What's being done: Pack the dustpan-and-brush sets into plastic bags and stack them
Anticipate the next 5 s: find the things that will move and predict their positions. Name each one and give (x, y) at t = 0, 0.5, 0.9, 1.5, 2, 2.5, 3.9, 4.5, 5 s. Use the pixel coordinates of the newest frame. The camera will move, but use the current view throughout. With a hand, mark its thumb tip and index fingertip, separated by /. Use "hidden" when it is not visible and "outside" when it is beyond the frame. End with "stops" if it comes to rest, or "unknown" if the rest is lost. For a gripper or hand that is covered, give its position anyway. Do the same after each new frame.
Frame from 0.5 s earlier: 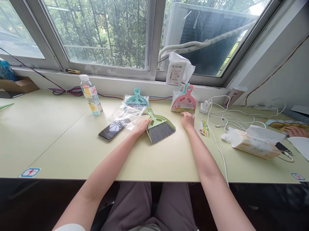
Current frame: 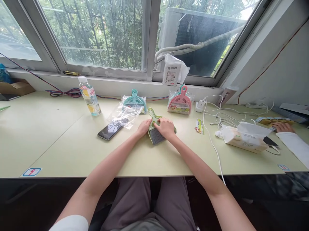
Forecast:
green hand brush with grey bristles: (157, 130) (183, 118) (183, 130) (180, 129) stops
clear plastic bag: (126, 116) (126, 116) (121, 115) (112, 114) (112, 119) stops
black smartphone: (111, 130) (111, 130) (111, 130) (116, 127) (117, 134) (114, 154) (112, 149) (112, 146) (112, 149)
left hand: (151, 119)/(153, 124) (146, 116)/(148, 119) (141, 119)/(142, 119) (119, 125)/(113, 117) (124, 133)/(118, 122) (111, 147)/(107, 137) (122, 151)/(115, 141) (122, 147)/(115, 140) (114, 148)/(104, 133)
right hand: (154, 123)/(157, 123) (174, 111)/(172, 114) (184, 118)/(182, 119) (179, 115)/(177, 113) stops

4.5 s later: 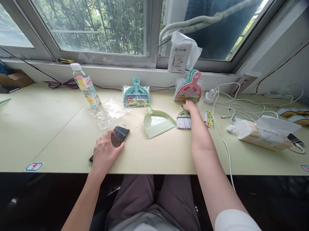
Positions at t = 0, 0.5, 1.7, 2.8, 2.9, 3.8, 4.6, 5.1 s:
green plastic dustpan: (158, 123) (158, 123) (158, 123) (157, 123) (157, 122) (168, 129) (172, 130) (175, 129)
green hand brush with grey bristles: (185, 119) (185, 119) (188, 122) (185, 123) (187, 123) (183, 125) (175, 131) (178, 129)
black smartphone: (113, 141) (113, 144) (112, 146) (101, 137) stops
left hand: (123, 142)/(116, 135) (114, 144)/(103, 128) (112, 161)/(101, 142) (149, 113)/(147, 114) (147, 115)/(146, 116) (157, 119)/(155, 125) (155, 121)/(159, 118) (157, 122)/(162, 121)
right hand: (184, 104)/(184, 102) (191, 106)/(188, 106) (186, 114)/(189, 115) (184, 115)/(186, 116) (186, 116)/(189, 117) (176, 118)/(178, 117) (166, 124)/(168, 123) (167, 123)/(168, 122)

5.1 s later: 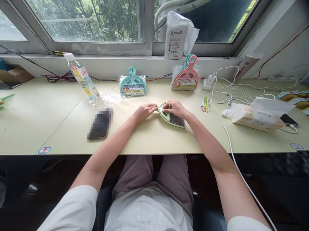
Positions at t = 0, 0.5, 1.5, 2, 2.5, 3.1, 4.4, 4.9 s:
green plastic dustpan: (170, 116) (172, 115) (167, 111) (159, 103) (159, 107) stops
green hand brush with grey bristles: (172, 116) (174, 114) (169, 111) (159, 102) (159, 105) stops
yellow-green paper label: (206, 105) (206, 105) (206, 105) (205, 105) (180, 98) (185, 98) stops
left hand: (152, 110)/(158, 109) (153, 110)/(158, 110) (164, 109)/(166, 106) (149, 103)/(152, 98) (150, 103)/(151, 102) (98, 131)/(96, 120) (91, 141)/(90, 133) (143, 117)/(137, 109)
right hand: (162, 111)/(163, 110) (164, 111)/(165, 110) (162, 104)/(164, 104) (190, 103)/(194, 99) (179, 106)/(174, 104) stops

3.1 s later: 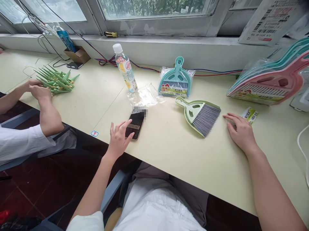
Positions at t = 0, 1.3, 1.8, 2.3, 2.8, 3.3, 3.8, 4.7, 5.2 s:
green plastic dustpan: (199, 116) (199, 116) (199, 116) (201, 114) (205, 109) (204, 103) (204, 105) (210, 105) (214, 106)
green hand brush with grey bristles: (200, 115) (200, 115) (200, 115) (202, 113) (205, 108) (204, 103) (204, 105) (210, 104) (214, 105)
yellow-green paper label: (249, 116) (249, 115) (246, 115) (244, 115) (241, 115) (253, 115) (231, 110) (214, 111) (219, 113)
left hand: (132, 133)/(132, 121) (126, 141)/(126, 133) (180, 134)/(175, 120) (196, 115)/(187, 100) (200, 108)/(195, 100) (198, 103)/(196, 101) (203, 103)/(200, 100) (205, 116)/(203, 104) (210, 119)/(206, 103)

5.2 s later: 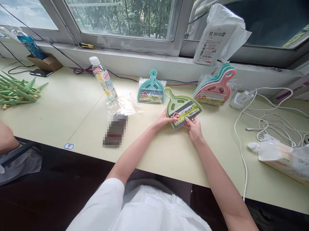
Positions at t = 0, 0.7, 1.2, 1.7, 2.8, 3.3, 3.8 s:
green plastic dustpan: (182, 109) (185, 111) (191, 109) (186, 109) (181, 112) (181, 109) (185, 107)
green hand brush with grey bristles: (182, 108) (185, 111) (191, 109) (186, 109) (181, 111) (181, 108) (185, 107)
yellow-green paper label: (185, 114) (188, 116) (193, 113) (189, 114) (183, 115) (184, 113) (187, 112)
clear plastic bag: (123, 105) (125, 105) (161, 93) (152, 104) (170, 94) (179, 94) (184, 102)
left hand: (180, 119)/(176, 107) (137, 112)/(143, 110) (161, 111)/(169, 110) (154, 108)/(157, 102) (168, 107)/(170, 104) (167, 102)/(167, 98) (175, 111)/(178, 109)
right hand: (185, 117)/(187, 115) (188, 118)/(190, 115) (192, 117)/(195, 115) (189, 117)/(191, 114) (184, 118)/(185, 114) (187, 116)/(188, 113) (186, 117)/(190, 113)

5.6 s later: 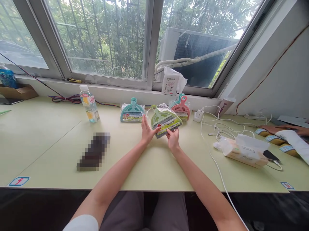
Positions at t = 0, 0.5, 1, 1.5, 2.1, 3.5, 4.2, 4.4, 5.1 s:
yellow-green paper label: (168, 124) (168, 125) (168, 123) (165, 128) (168, 131) (166, 128) (172, 123) (172, 123) (167, 125)
clear plastic bag: (162, 116) (163, 118) (163, 116) (162, 119) (167, 121) (165, 120) (169, 117) (169, 118) (167, 120)
left hand: (161, 128)/(152, 116) (159, 128)/(164, 126) (155, 121)/(149, 116) (162, 131)/(159, 126) (164, 132)/(160, 123) (161, 130)/(160, 123) (166, 133)/(170, 131) (158, 124)/(162, 122) (160, 125)/(165, 124)
right hand: (167, 129)/(172, 124) (168, 129)/(172, 125) (169, 128)/(173, 124) (172, 127)/(173, 127) (176, 126)/(177, 126) (169, 129)/(173, 125) (172, 127)/(177, 122) (172, 127)/(176, 124) (170, 127)/(172, 125)

